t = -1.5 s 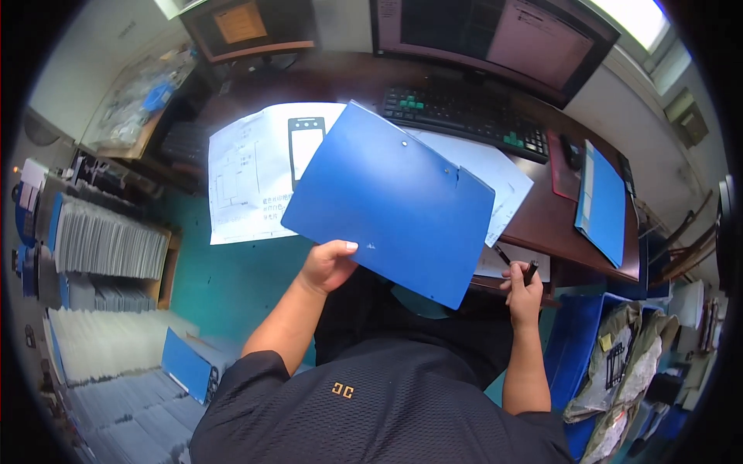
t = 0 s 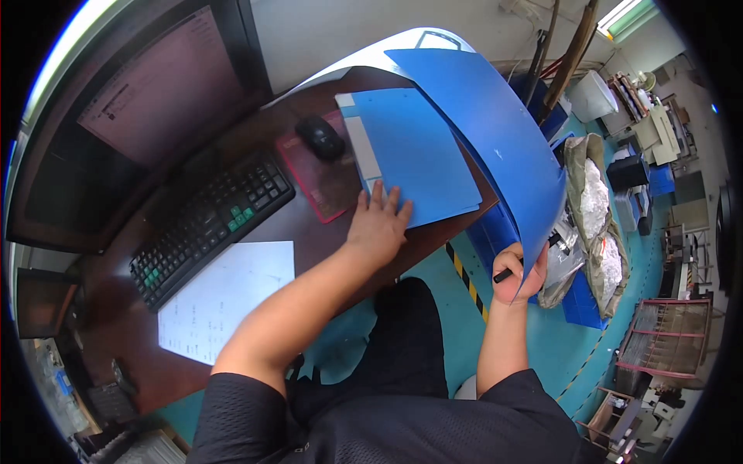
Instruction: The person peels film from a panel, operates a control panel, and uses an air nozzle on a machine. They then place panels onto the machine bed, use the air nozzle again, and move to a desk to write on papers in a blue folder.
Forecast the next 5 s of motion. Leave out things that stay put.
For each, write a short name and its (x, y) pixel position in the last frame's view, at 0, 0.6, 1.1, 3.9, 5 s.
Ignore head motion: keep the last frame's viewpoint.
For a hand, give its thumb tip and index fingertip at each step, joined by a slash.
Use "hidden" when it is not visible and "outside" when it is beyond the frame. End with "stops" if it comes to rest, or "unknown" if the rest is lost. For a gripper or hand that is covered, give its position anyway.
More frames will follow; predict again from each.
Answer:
dark blue folder with papers: (493, 133) (563, 228) (462, 212) (379, 379) (440, 212)
light blue folder with forms: (412, 153) (401, 259) (312, 330) (219, 296) (219, 296)
black marker pen: (503, 276) (522, 330) (467, 286) hidden (457, 292)
black pen cap: (502, 276) (520, 331) (461, 289) hidden (456, 292)
left hand: (403, 236)/(414, 200) (317, 312)/(319, 293) (288, 383)/(282, 356) (268, 400)/(239, 389) (339, 384)/(341, 359)
right hand: (546, 238)/(540, 232) (565, 308)/(561, 306) (490, 260)/(484, 260) outside (460, 279)/(458, 272)

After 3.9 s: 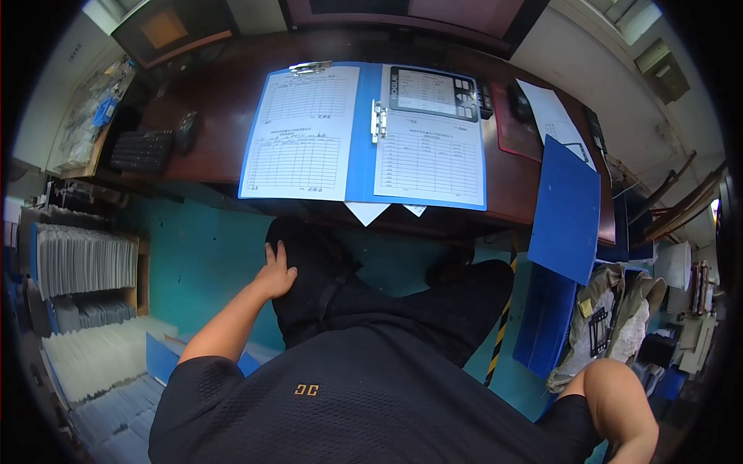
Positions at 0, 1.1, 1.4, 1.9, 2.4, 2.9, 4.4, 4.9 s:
dark blue folder with papers: (565, 206) (568, 198) (571, 219) (565, 240) (562, 231) (558, 219) (557, 205) (557, 205)
black marker pen: hidden (551, 265) (601, 318) (595, 322) (593, 273) (568, 292) (476, 265) (461, 260)
black pen cap: hidden (550, 265) (601, 319) hidden hidden hidden (402, 263) (412, 267)
pink panel in clear film: hidden hidden hidden (594, 238) (599, 227) (592, 215) stops
left hand: (290, 271)/(270, 243) (428, 270)/(437, 254) (521, 176)/(509, 155) (548, 196)/(549, 184) (504, 217)/(525, 208) (504, 212)/(522, 202) (392, 274)/(390, 261) (402, 277)/(401, 263)
right hand: outside (558, 257)/(562, 248) (593, 297)/(595, 297) (611, 304)/(606, 307) (588, 264)/(591, 267) (577, 273)/(572, 275) (493, 246)/(472, 255) (497, 244)/(473, 250)

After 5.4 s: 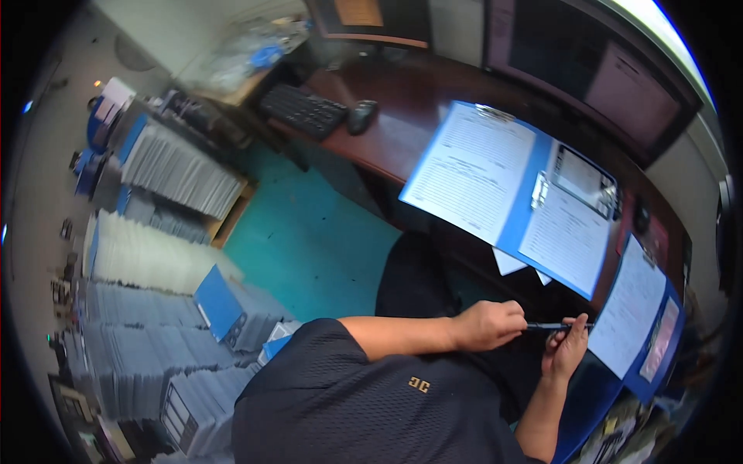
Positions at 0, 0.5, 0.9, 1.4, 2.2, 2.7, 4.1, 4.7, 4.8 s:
light blue folder with forms: (528, 197) (528, 197) (518, 185) (532, 186) stops
black marker pen: (551, 326) (571, 278) (589, 267) (585, 241) (573, 233) (574, 234) (580, 234) (617, 243) (617, 245)
black pen cap: (550, 308) (573, 295) (590, 286) (596, 266) (588, 249) (590, 249) (599, 245) (634, 263) (634, 266)
left hand: (517, 332)/(522, 326) (547, 301)/(545, 287) (517, 210)/(528, 195) (536, 210)/(542, 189) unknown
right hand: (584, 315)/(569, 323) (576, 273)/(583, 262) (583, 241)/(587, 228) (570, 219)/(573, 208) (555, 215)/(556, 215) (557, 216)/(557, 216) (561, 217)/(561, 221) (603, 219)/(599, 222) (603, 223)/(601, 222)

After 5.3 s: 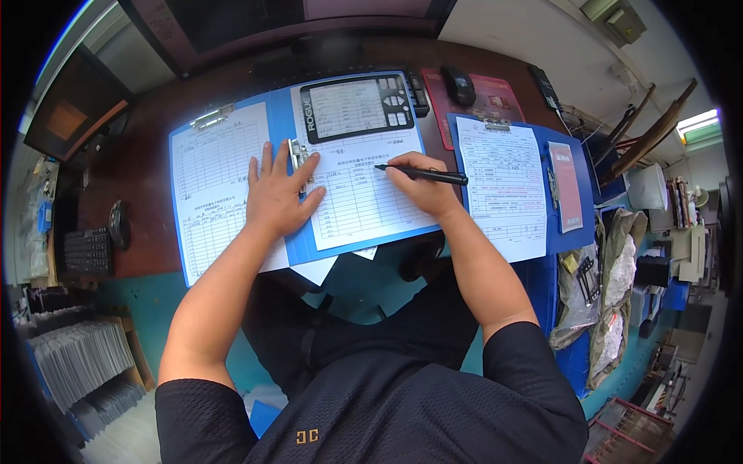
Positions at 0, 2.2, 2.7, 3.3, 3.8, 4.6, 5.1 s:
black marker pen: (421, 173) (426, 167) (429, 165) (433, 166) (433, 165) (451, 165) (452, 165)
black pen cap: (453, 177) (457, 169) (460, 168) (464, 168) (464, 164) (481, 167) (483, 166)
right hand: (390, 171)/(392, 163) (397, 164)/(397, 162) (399, 165)/(398, 163) (401, 165)/(401, 162) (403, 163)/(402, 162) (419, 163)/(419, 160) (422, 161)/(422, 159)

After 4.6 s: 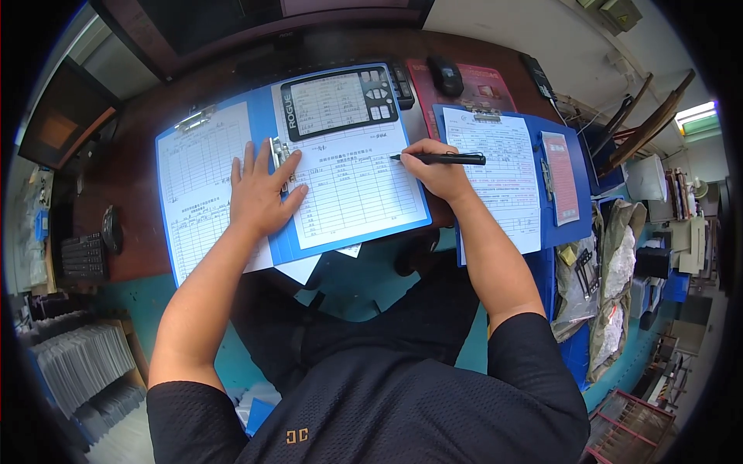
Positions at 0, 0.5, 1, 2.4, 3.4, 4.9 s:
black marker pen: (439, 158) (440, 157) (443, 157) (458, 152) (354, 183) (369, 177)
black pen cap: (470, 159) (473, 158) (475, 156) (493, 158) (383, 187) (397, 180)
right hand: (406, 157)/(406, 153) (408, 155)/(410, 152) (410, 156)/(411, 153) (421, 146)/(421, 145) (324, 185)/(327, 175) (337, 176)/(340, 173)

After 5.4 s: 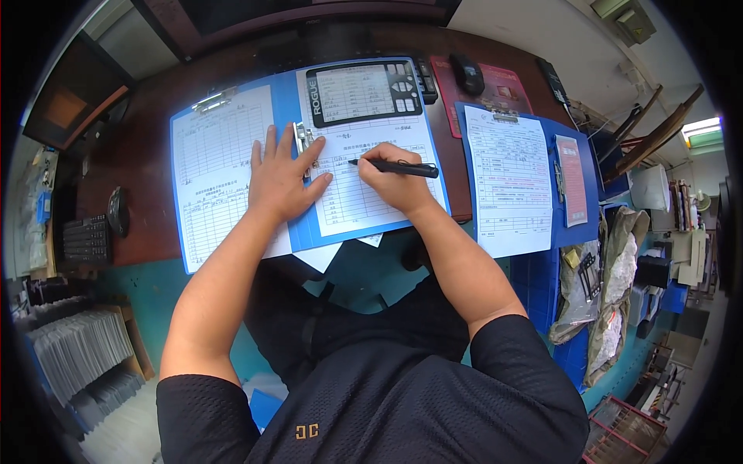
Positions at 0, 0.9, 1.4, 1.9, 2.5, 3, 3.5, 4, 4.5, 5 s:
black marker pen: (395, 166) (445, 154) (398, 165) (443, 157) (430, 161) stops
black pen cap: (423, 171) (483, 163) (429, 168) (482, 168) (463, 165) (464, 163) stops
right hand: (363, 163)/(365, 161) (410, 142)/(408, 146) (365, 164)/(367, 158) (407, 148)/(405, 146) (399, 158)/(400, 153) stops

